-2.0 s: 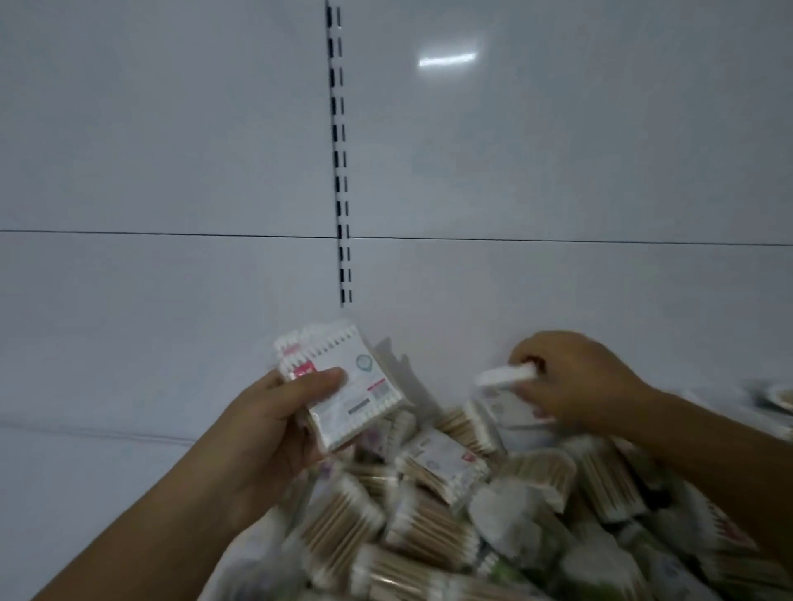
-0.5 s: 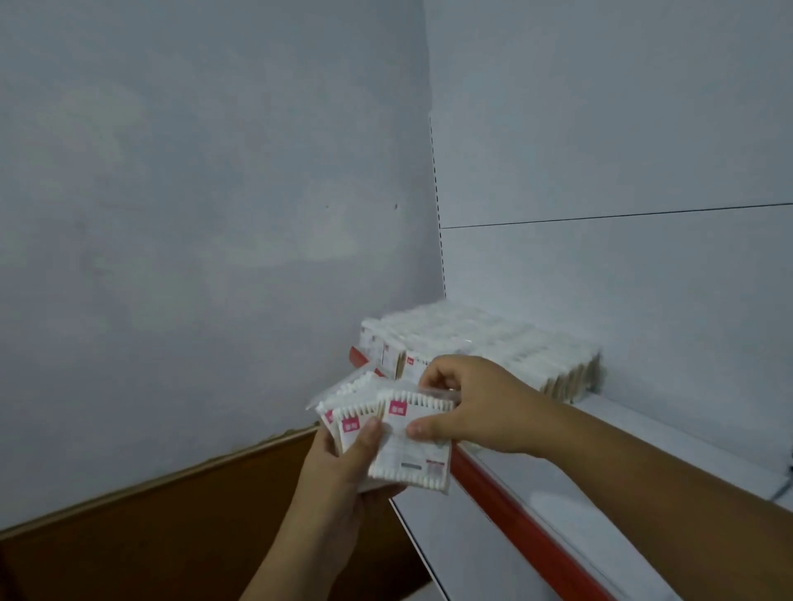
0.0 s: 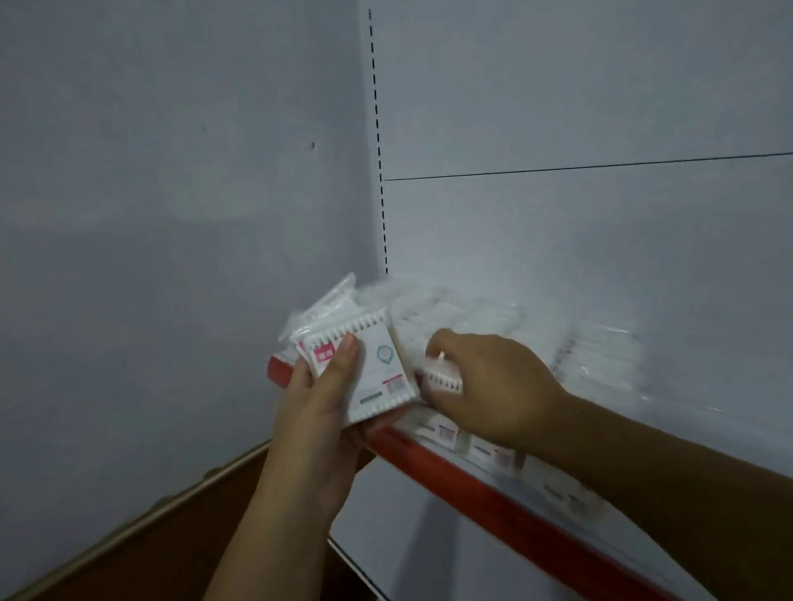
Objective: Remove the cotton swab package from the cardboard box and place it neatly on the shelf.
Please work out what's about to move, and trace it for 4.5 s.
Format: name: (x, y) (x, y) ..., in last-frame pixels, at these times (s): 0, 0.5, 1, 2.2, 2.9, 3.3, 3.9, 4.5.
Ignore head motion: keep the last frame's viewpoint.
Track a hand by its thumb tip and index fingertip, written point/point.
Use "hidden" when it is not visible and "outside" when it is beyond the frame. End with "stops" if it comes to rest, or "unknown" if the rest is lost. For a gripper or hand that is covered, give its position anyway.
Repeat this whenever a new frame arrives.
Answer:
white cotton swab pack with red logo: (440, 390) (442, 413) (444, 407) (423, 394) stops
white cotton swab pack with red logo: (359, 367) (320, 329) (337, 332) (471, 427) (480, 434) stops
white cotton swab pack with red logo: (320, 320) (317, 288) (344, 290) (423, 350) (440, 368) (563, 448) (559, 467) (555, 475)
left hand: (360, 344)/(364, 330) (321, 311)/(353, 307) (342, 318)/(378, 317) (418, 339)/(429, 330) (424, 367)/(440, 344) (510, 432)/(547, 339) (503, 458)/(543, 369) (504, 466)/(546, 373)
right hand: (412, 385)/(420, 354) (400, 417)/(419, 343) (400, 403)/(420, 338) (474, 432)/(503, 397) (464, 366)/(511, 319) (546, 441)/(572, 410) (528, 470)/(554, 382) (563, 408)/(615, 358)

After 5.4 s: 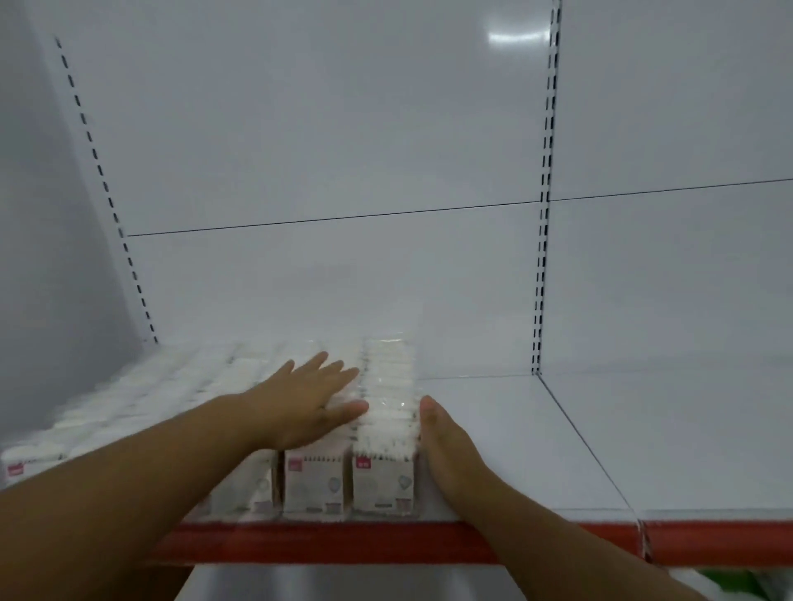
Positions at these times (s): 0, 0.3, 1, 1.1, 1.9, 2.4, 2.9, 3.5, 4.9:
left hand: (366, 402)/(358, 362) (531, 318)/(523, 294) outside outside outside outside outside outside outside
right hand: (422, 397)/(393, 404) (569, 397)/(562, 352) outside outside outside outside outside outside outside

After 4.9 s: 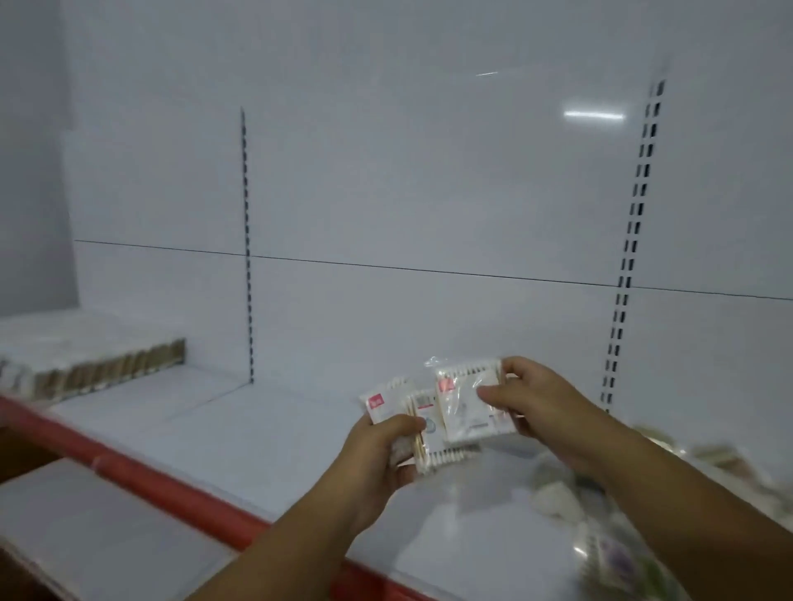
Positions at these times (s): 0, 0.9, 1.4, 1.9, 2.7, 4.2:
white cotton swab pack with red logo: (390, 415) (126, 373) (160, 359) (170, 352) (168, 360) (212, 365)
white cotton swab pack with red logo: (436, 436) (158, 383) (179, 373) (186, 365) (192, 344) (177, 361)
white cotton swab pack with red logo: (473, 400) (204, 351) (188, 347) (188, 341) (168, 327) hidden
left hand: (427, 432)/(432, 411) (141, 387)/(165, 375) (162, 380)/(172, 367) (174, 362)/(191, 345) (167, 352)/(185, 353) (181, 346)/(194, 343)
right hand: (476, 389)/(478, 384) (207, 356)/(219, 342) (193, 359)/(199, 351) (193, 356)/(207, 349) (189, 338)/(183, 327) (203, 362)/(212, 348)

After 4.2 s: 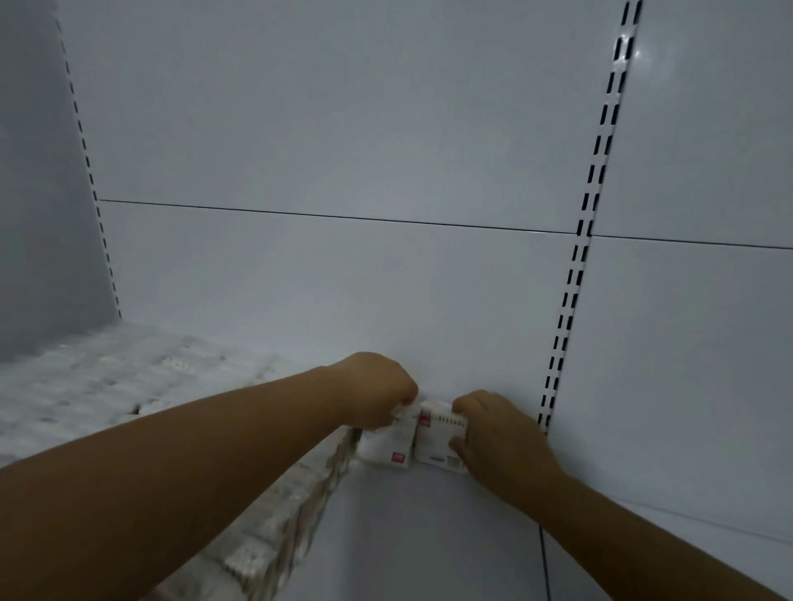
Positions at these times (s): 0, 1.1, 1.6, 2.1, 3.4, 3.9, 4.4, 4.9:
white cotton swab pack with red logo: (442, 437) (446, 415) (442, 430) stops
left hand: (391, 411)/(404, 399) (355, 411)/(359, 373) (419, 387)/(408, 353) outside unknown
right hand: (446, 443)/(452, 412) (392, 430)/(394, 400) (570, 477)/(557, 418) unknown

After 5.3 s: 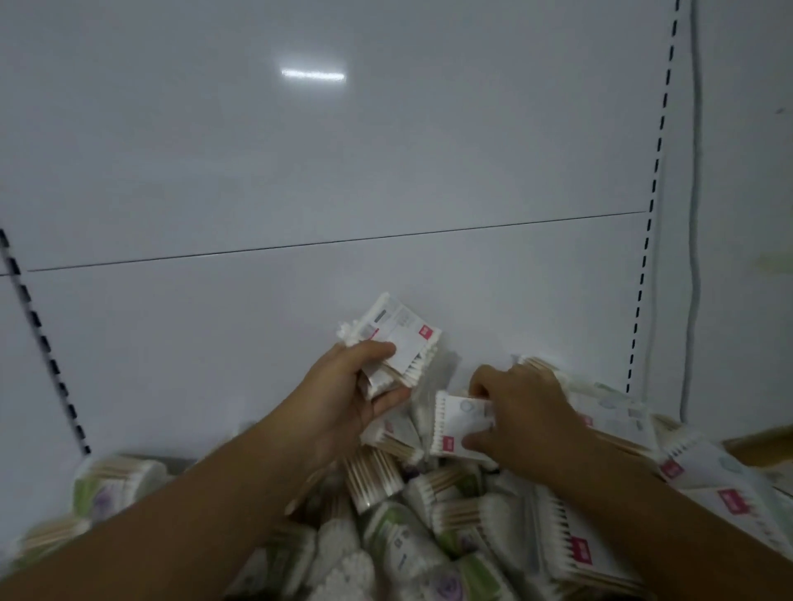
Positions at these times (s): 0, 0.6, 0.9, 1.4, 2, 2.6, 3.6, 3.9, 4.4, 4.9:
white cotton swab pack with red logo: (368, 353) outside hidden hidden hidden hidden outside hidden outside outside
white cotton swab pack with red logo: (396, 338) (87, 429) outside hidden hidden outside outside outside outside outside
white cotton swab pack with red logo: (466, 427) (302, 369) outside outside outside hidden outside outside outside hidden
left hand: (397, 355)/(400, 334) (41, 463)/(107, 419) outside unknown
right hand: (454, 434)/(468, 395) (208, 406)/(278, 324) outside outside outside outside outside outside outside outside

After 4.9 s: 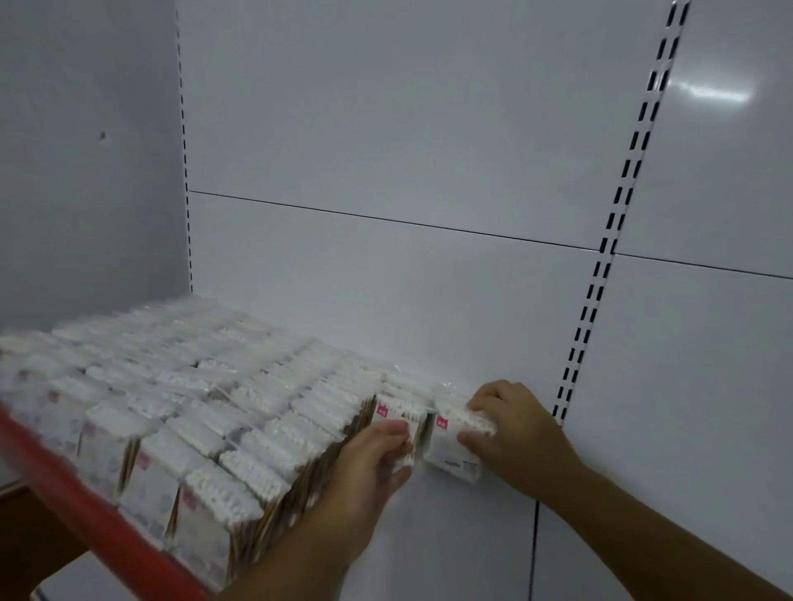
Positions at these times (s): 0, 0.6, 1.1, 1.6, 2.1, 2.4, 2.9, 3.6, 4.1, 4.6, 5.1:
left hand: (401, 443)/(412, 428) (410, 461)/(423, 448) outside unknown
right hand: (463, 439)/(467, 411) (505, 427)/(508, 397) outside unknown

